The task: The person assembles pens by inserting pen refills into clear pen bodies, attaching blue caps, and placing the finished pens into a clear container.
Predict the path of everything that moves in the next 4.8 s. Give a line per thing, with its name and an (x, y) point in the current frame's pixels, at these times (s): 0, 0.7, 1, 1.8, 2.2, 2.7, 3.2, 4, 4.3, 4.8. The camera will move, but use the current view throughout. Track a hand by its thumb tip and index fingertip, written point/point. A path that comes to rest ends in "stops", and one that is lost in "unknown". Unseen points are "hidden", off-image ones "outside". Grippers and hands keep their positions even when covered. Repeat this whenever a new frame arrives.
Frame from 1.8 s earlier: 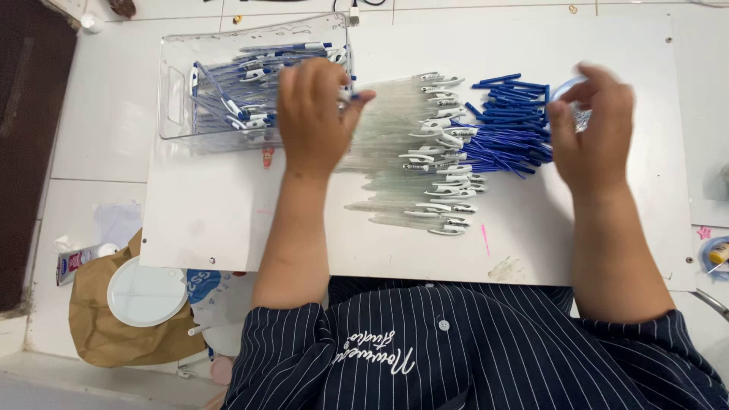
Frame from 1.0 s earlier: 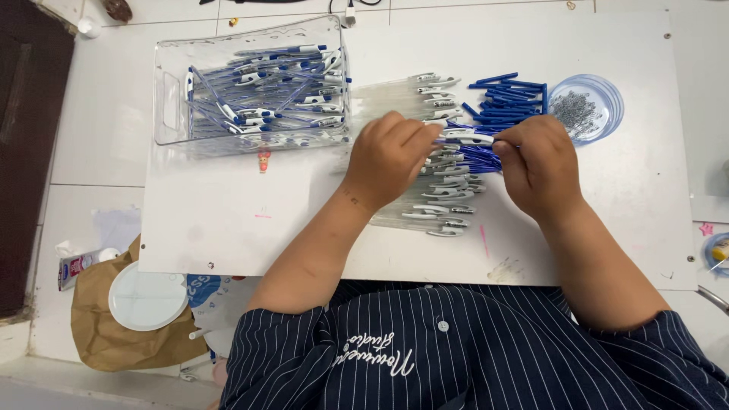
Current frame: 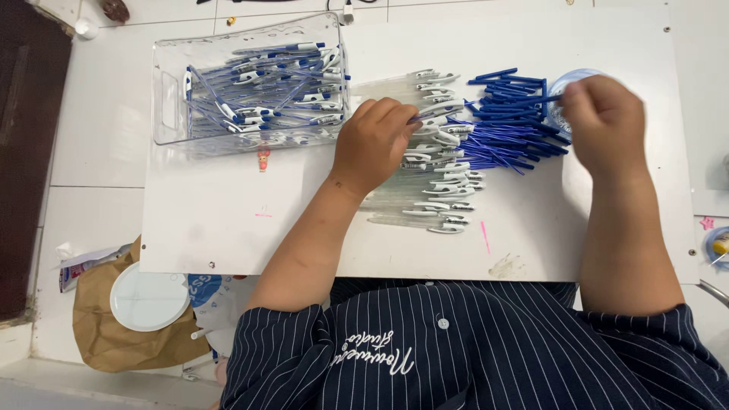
clear pen body with white clip: (417, 117) (443, 134) (424, 114) (426, 119) (438, 134) (450, 158) (440, 137) hidden hidden hidden
left hand: (411, 123)/(414, 121) (426, 137)/(435, 131) (409, 123)/(420, 113) (416, 128)/(422, 118) (411, 122)/(436, 121) (442, 132)/(459, 138) (424, 119)/(446, 116) (390, 127)/(416, 105) (390, 128)/(416, 107) (338, 77)/(307, 130)
right hand: (573, 88)/(564, 107) (492, 136)/(484, 134) (575, 93)/(569, 105) (557, 101)/(554, 120) (529, 103)/(518, 110) (478, 147)/(455, 161) (489, 135)/(474, 151) (577, 84)/(577, 82) (577, 84)/(575, 79) (567, 82)/(570, 90)

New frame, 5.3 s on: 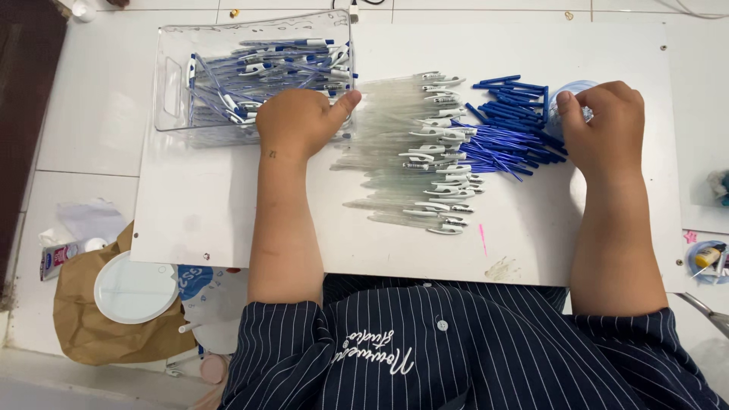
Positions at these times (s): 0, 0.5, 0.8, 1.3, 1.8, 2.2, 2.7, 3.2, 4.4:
clear pen body with white clip: hidden (443, 138) (460, 156) (452, 144) (435, 134) (420, 112) (446, 136) (452, 149) (429, 147)
dark blue pen cap tube: hidden hidden hidden hidden (536, 134) (539, 113) hidden hidden hidden
left hand: (355, 89)/(313, 127) (447, 143)/(435, 126) (468, 163)/(470, 139) (444, 148)/(444, 144) (430, 134)/(425, 130) (414, 122)/(419, 111) (415, 127)/(446, 127) (438, 134)/(454, 140) (442, 150)/(441, 110)
right hand: (566, 94)/(567, 112) (479, 155)/(476, 147) (476, 162)/(470, 157) (498, 144)/(493, 159) (562, 123)/(547, 148) (556, 123)/(554, 142) (519, 125)/(509, 124) (479, 154)/(465, 151) (538, 132)/(525, 139)

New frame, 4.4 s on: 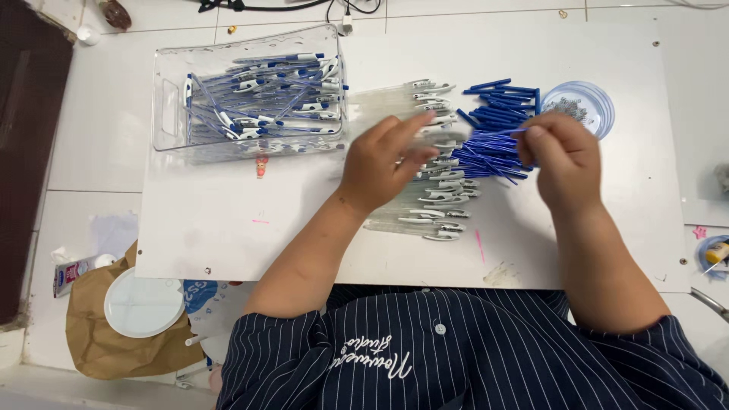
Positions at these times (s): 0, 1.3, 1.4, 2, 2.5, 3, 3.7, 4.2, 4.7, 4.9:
clear pen body with white clip: (421, 153) (458, 164) (461, 169) (427, 136) hidden hidden hidden hidden hidden hidden
left hand: (434, 156)/(432, 116) (457, 170)/(448, 179) (458, 175)/(446, 185) (411, 146)/(420, 134) (414, 150)/(419, 127) (330, 89)/(315, 109) (355, 124)/(330, 146) (365, 138)/(323, 145) (354, 110)/(313, 97) (357, 105)/(348, 103)
right hand: (531, 133)/(519, 140) (463, 171)/(460, 167) (463, 171)/(458, 164) (588, 107)/(582, 105) (597, 110)/(586, 123) (592, 99)/(587, 115) (579, 98)/(590, 135) (576, 97)/(583, 120) (605, 81)/(689, 49) (583, 92)/(623, 58)

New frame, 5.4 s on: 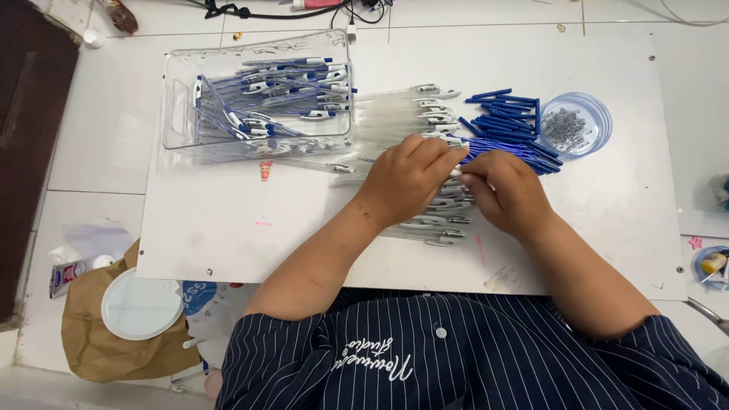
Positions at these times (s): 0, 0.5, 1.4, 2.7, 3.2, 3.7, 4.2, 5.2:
clear pen body with white clip: (456, 169) (449, 162) (420, 135) (451, 166) (409, 147) (429, 149) (430, 146) (441, 163)
left hand: (445, 165)/(459, 154) (445, 169)/(438, 160) (420, 144)/(406, 148) (431, 146)/(447, 152) (381, 132)/(413, 117) (421, 153)/(433, 135) (409, 148)/(422, 151) (422, 145)/(440, 146)
right hand: (464, 174)/(463, 168) (494, 155)/(497, 157) (602, 99)/(585, 123) (471, 159)/(459, 167) (523, 137)/(512, 143) (497, 148)/(489, 152) (526, 138)/(516, 139) (479, 155)/(462, 153)

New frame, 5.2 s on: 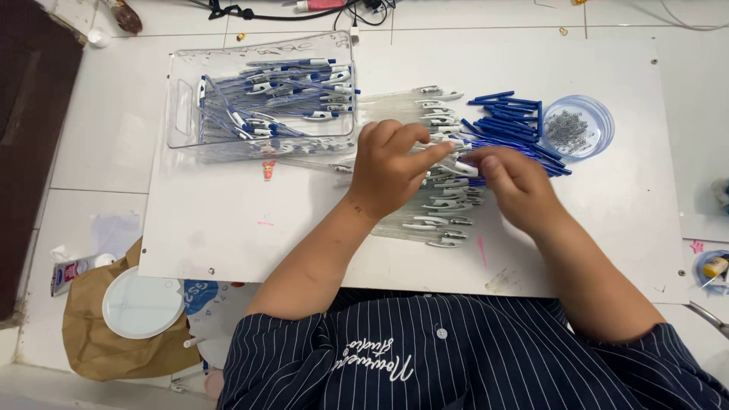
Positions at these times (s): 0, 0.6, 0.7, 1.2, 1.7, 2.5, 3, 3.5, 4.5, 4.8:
clear pen body with white clip: (447, 165) (449, 165) (448, 165) (433, 141) hidden hidden hidden hidden hidden hidden
left hand: (427, 147)/(445, 148) (428, 138)/(440, 144) (427, 137)/(441, 142) (413, 162)/(427, 145) (415, 176)/(425, 137) (375, 128)/(329, 161) (377, 123)/(336, 131) (455, 171)/(464, 150) (443, 160)/(446, 156) (444, 163)/(449, 159)
right hand: (484, 157)/(467, 155) (470, 165)/(459, 184) (468, 166)/(459, 184) (569, 123)/(565, 141) (579, 120)/(583, 128) (571, 116)/(583, 151) (579, 107)/(593, 142) (460, 197)/(467, 179) (490, 157)/(490, 161) (495, 155)/(491, 172)

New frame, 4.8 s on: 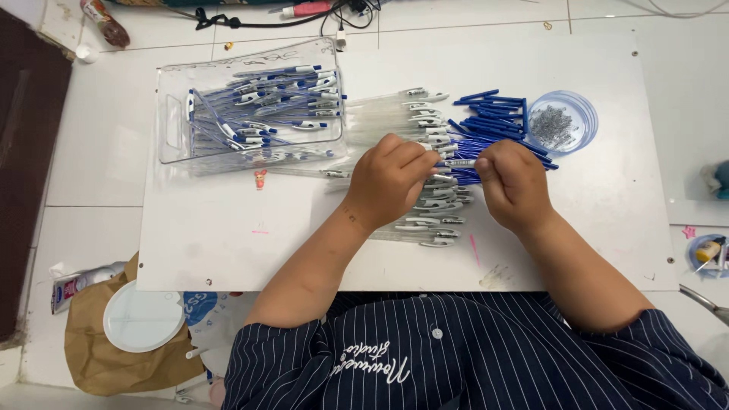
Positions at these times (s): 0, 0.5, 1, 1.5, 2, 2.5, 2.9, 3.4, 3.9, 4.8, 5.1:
clear pen body with white clip: (442, 164) (434, 156) (400, 131) (390, 126) (401, 127) (434, 155) (437, 164) (440, 169) (437, 175) (433, 161) (424, 154)
dark blue pen cap tube: hidden (487, 153) (544, 118) (544, 117) (519, 125) hidden hidden hidden hidden hidden hidden
thin blue pen refill: hidden hidden (475, 122) (470, 96) hidden hidden hidden hidden hidden hidden hidden
left hand: (431, 165)/(436, 161) (426, 162)/(430, 153) (393, 139)/(396, 130) (384, 136)/(388, 128) (393, 140)/(396, 132) (415, 153)/(432, 145) (415, 151)/(438, 155) (420, 154)/(436, 159) (424, 155)/(435, 165) (412, 159)/(434, 150) (408, 163)/(422, 154)
right hand: (482, 155)/(479, 171) (505, 147)/(499, 170) (578, 106)/(564, 135) (577, 108)/(562, 138) (533, 129)/(524, 131) (481, 152)/(464, 144) (466, 157)/(444, 171) (459, 164)/(442, 179) (455, 174)/(443, 178) (467, 167)/(473, 155) (528, 122)/(531, 120)

